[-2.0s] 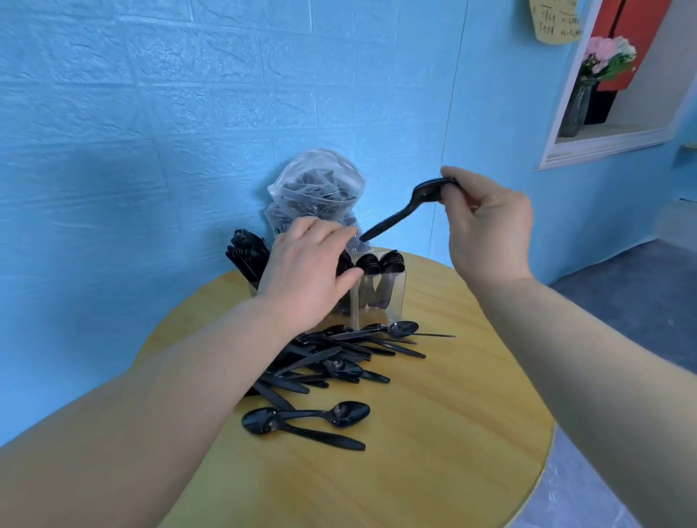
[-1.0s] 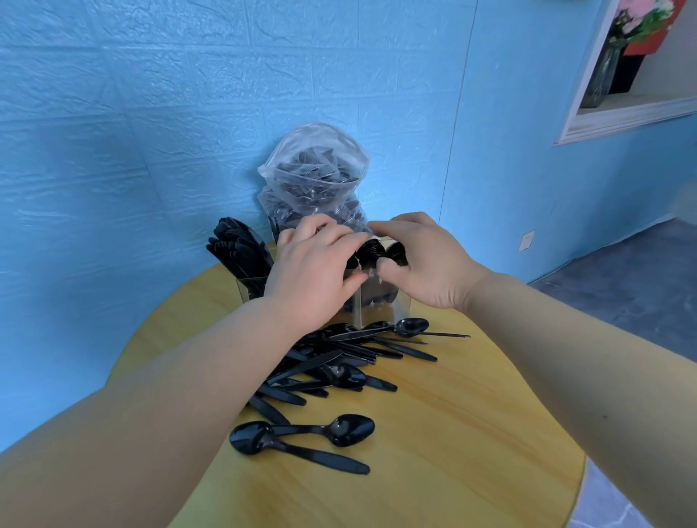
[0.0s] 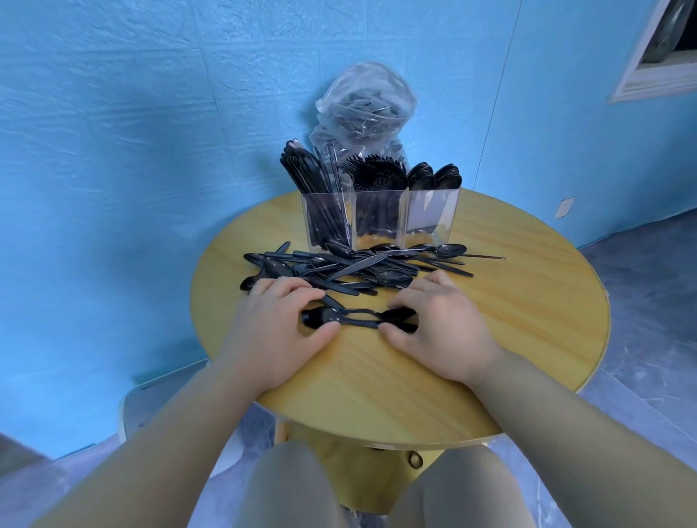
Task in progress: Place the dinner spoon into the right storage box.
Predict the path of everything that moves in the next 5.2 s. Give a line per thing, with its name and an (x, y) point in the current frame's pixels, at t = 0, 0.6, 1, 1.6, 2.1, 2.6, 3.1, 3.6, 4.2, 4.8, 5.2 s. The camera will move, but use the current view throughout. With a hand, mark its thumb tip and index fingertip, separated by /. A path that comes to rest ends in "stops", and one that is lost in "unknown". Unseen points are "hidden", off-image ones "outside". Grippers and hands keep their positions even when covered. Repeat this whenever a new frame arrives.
black plastic spoon: (376, 314) (369, 308) (365, 313) (358, 314) (325, 281) (314, 278) (306, 271) (311, 273) (345, 247) (382, 251) (386, 251)
black plastic spoon: (355, 322) (355, 322) (355, 322) (355, 322) (369, 331) (357, 308) (346, 294) (359, 292) (402, 246) (388, 253) (390, 252)
left hand: (342, 319)/(328, 287) (303, 297)/(304, 278) (311, 306)/(314, 307) (316, 289)/(313, 273) (297, 290)/(309, 278) (290, 288)/(302, 274) (281, 287)/(294, 266) (288, 285)/(300, 267) (317, 259)/(335, 240) (373, 260)/(380, 257) (369, 258)/(381, 238)
right hand: (377, 323)/(383, 301) (390, 300)/(402, 285) (403, 299)/(408, 296) (408, 296)/(403, 292) (369, 325)/(376, 309) (363, 302)/(367, 307) (328, 294)/(340, 280) (373, 288)/(366, 279) (421, 240)/(407, 242) (414, 232)/(432, 223) (433, 229)/(421, 212)

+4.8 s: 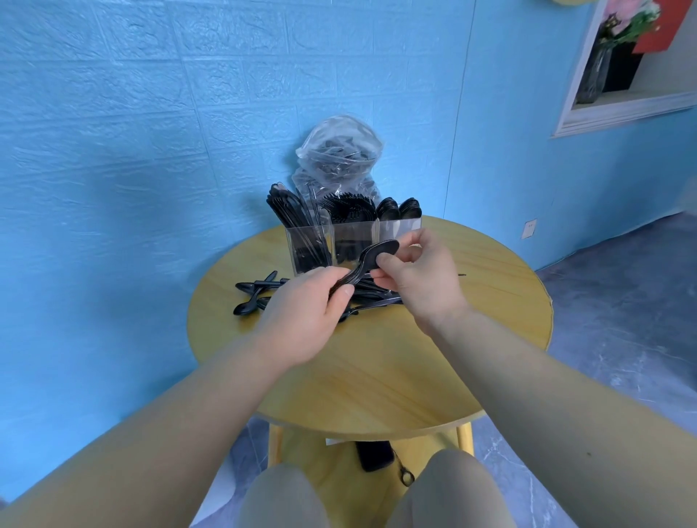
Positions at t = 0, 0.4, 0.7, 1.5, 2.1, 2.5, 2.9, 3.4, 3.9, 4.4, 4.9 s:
black plastic spoon: (355, 272) (359, 272) (360, 271) (414, 174) (407, 210) hidden hidden hidden hidden hidden hidden
black plastic spoon: (360, 273) (362, 273) (362, 273) (414, 176) (407, 211) hidden hidden hidden hidden hidden hidden
black plastic spoon: (396, 272) (396, 272) (396, 272) (396, 272) (396, 272) (396, 272) (396, 272) (396, 294) (402, 286) (392, 286) (400, 282)
left hand: (348, 280)/(354, 277) (345, 278)/(355, 261) (351, 275)/(340, 293) (400, 207)/(393, 170) (399, 211)/(402, 188) (389, 231)/(393, 203) (375, 311)/(366, 292) (380, 305)/(368, 292) (363, 310)/(368, 302) (364, 295)/(362, 286) (384, 282)/(379, 297)
right hand: (381, 255)/(394, 247) (396, 251)/(386, 239) (395, 254)/(387, 243) (438, 145)/(428, 139) (415, 198)/(408, 199) (437, 222)/(428, 194) (424, 285)/(427, 273) (413, 296)/(416, 286) (427, 288)/(427, 287) (412, 298)/(420, 304) (413, 296)/(425, 298)

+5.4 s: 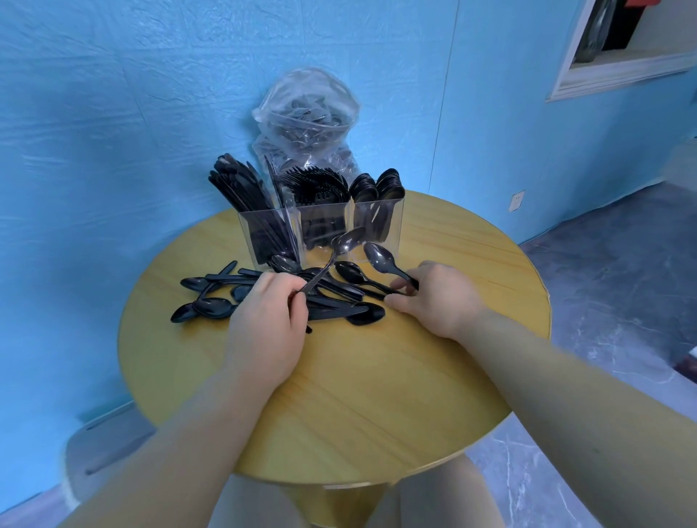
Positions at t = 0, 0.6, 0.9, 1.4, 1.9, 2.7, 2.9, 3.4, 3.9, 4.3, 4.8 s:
black plastic spoon: (329, 262) (312, 251) (306, 252) (301, 248) (331, 240) (335, 273) (312, 260) (307, 260) (317, 257) (323, 265) (331, 280)
black plastic spoon: (401, 273) (405, 237) (400, 258) (394, 245) (389, 239) (439, 217) (444, 226) (422, 233) (417, 231) (410, 228) (411, 233)
pair of black plastic spoons: (372, 284) (375, 246) (355, 265) (352, 250) (348, 244) (340, 288) (335, 277) (329, 275) (336, 274) (330, 275) (332, 284)
left hand: (295, 291)/(303, 291) (285, 285)/(292, 259) (283, 283)/(291, 259) (285, 275)/(292, 259) (306, 265)/(319, 276) (317, 292)/(297, 318) (301, 283)/(289, 314) (287, 280)/(281, 311) (302, 279)/(287, 311) (304, 275)/(307, 313) (324, 295)/(295, 324)
right hand: (386, 294)/(393, 291) (377, 269)/(386, 266) (356, 276)/(375, 278) (359, 260)/(358, 251) (342, 255)/(361, 251) (389, 210)/(405, 229) (386, 219)/(413, 235) (375, 260)/(374, 251) (375, 245)/(376, 244) (358, 248)/(370, 251) (357, 259)/(369, 244)

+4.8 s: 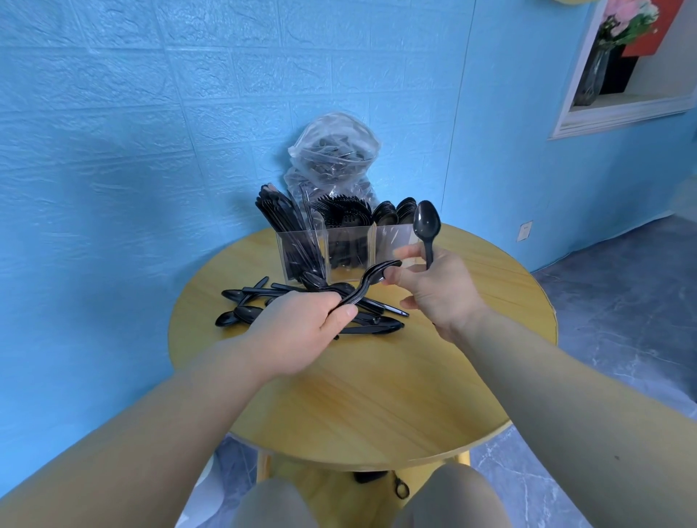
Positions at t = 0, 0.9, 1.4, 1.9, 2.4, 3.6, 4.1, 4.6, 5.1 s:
black plastic spoon: (360, 288) (348, 276) (361, 276) (370, 274) (430, 143) (404, 223) hidden hidden hidden
black plastic spoon: (429, 250) (427, 294) (366, 275) (372, 275) (430, 145) (404, 223) hidden hidden hidden
pair of black plastic spoons: (364, 290) (350, 277) (364, 276) (371, 275) (430, 144) (404, 223) hidden hidden hidden
black plastic spoon: hidden hidden hidden hidden (318, 333) (318, 333) (318, 333) (302, 337) (299, 321)
left hand: (355, 301)/(328, 327) (332, 280)/(324, 299) (357, 278)/(340, 307) (359, 277)/(343, 298) (390, 213)/(374, 167) (383, 225)/(380, 192) (330, 292)/(323, 264) (321, 336)/(307, 316) (311, 328)/(300, 298)
right hand: (382, 271)/(393, 260) (418, 251)/(409, 270) (394, 257)/(405, 249) (409, 253)/(397, 233) (475, 116)/(459, 106) (396, 225)/(387, 190) (379, 285)/(372, 280) (353, 335)/(358, 326) (360, 331)/(361, 324)

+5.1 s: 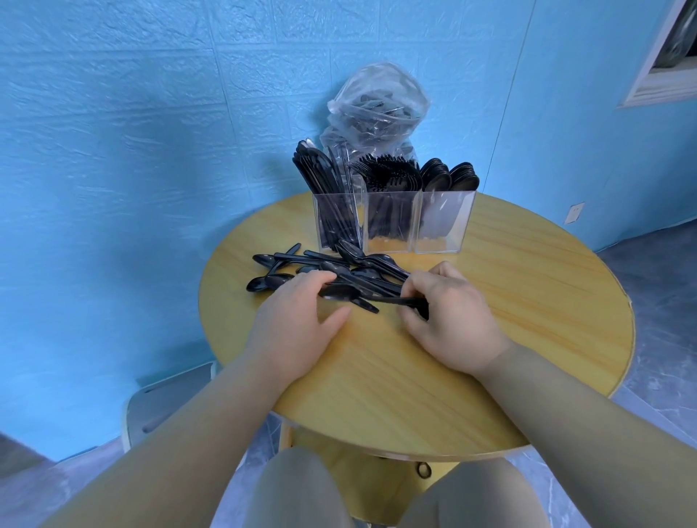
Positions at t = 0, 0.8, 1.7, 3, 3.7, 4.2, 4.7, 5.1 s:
black plastic spoon: (335, 292) (296, 274) (324, 292) (356, 285) (355, 279) (349, 279) (336, 269) (360, 275)
black plastic spoon: (397, 300) (408, 290) (410, 273) (420, 282) (422, 240) (466, 215) (422, 276) (390, 293)
black plastic spoon: hidden hidden (392, 324) (424, 308) (383, 298) (351, 280) (338, 270) (361, 276)
left hand: (348, 300)/(337, 267) (299, 268)/(297, 267) (305, 279)/(317, 275) (347, 292)/(352, 310) (336, 289)/(357, 298) (342, 285)/(349, 296) (329, 277)/(340, 287) (339, 285)/(349, 299)
right hand: (401, 307)/(403, 299) (396, 297)/(407, 286) (409, 291)/(409, 292) (433, 291)/(434, 292) (405, 276)/(412, 274) (447, 243)/(451, 272) (452, 284)/(446, 285) (413, 274)/(414, 275)

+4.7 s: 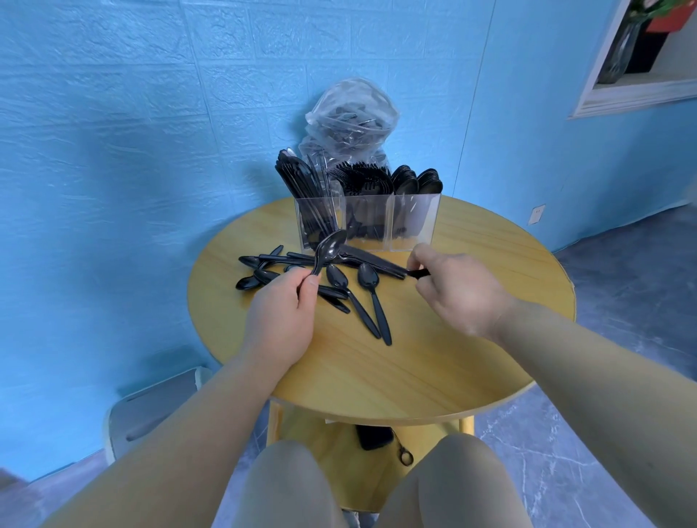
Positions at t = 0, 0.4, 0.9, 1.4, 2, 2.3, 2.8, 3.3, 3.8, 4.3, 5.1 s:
black plastic spoon: (318, 265) (339, 269) (350, 280) (353, 276) (434, 170) (461, 110) (429, 171) (423, 191) hidden hidden hidden
black plastic spoon: (394, 269) (367, 285) (353, 281) (355, 277) (434, 172) (461, 111) (429, 171) (423, 191) hidden hidden hidden
black plastic spoon: (319, 266) (341, 271) (351, 281) (354, 277) (434, 171) (461, 111) (429, 171) (423, 191) hidden hidden hidden
black plastic spoon: (355, 302) (355, 302) (355, 302) (355, 302) (355, 302) (355, 302) (355, 302) (355, 302) (355, 302) (354, 317) hidden
black plastic spoon: (376, 302) (376, 302) (376, 302) (376, 302) (376, 302) (376, 302) (376, 302) (376, 302) (376, 302) (358, 317) hidden
bunch of black plastic spoons: hidden hidden hidden hidden (381, 267) (381, 267) (381, 267) (381, 267) (381, 267) (377, 275) (381, 288)
left hand: (311, 272)/(321, 282) (321, 279)/(330, 292) (340, 288)/(340, 277) (337, 285)/(340, 284) (386, 202)/(379, 165) (414, 182)/(404, 132) (417, 190)/(405, 158) (416, 191)/(409, 154) (382, 265)/(366, 244) (361, 292)/(356, 277) (378, 294)/(377, 272)
right hand: (421, 274)/(416, 276) (386, 267)/(387, 267) (369, 268)/(382, 267) (391, 254)/(381, 241) (489, 141)/(478, 131) (503, 71)/(487, 77) (445, 144)/(433, 148) (427, 194)/(427, 154) (402, 261)/(392, 246) (394, 290)/(409, 305) (439, 272)/(420, 264)

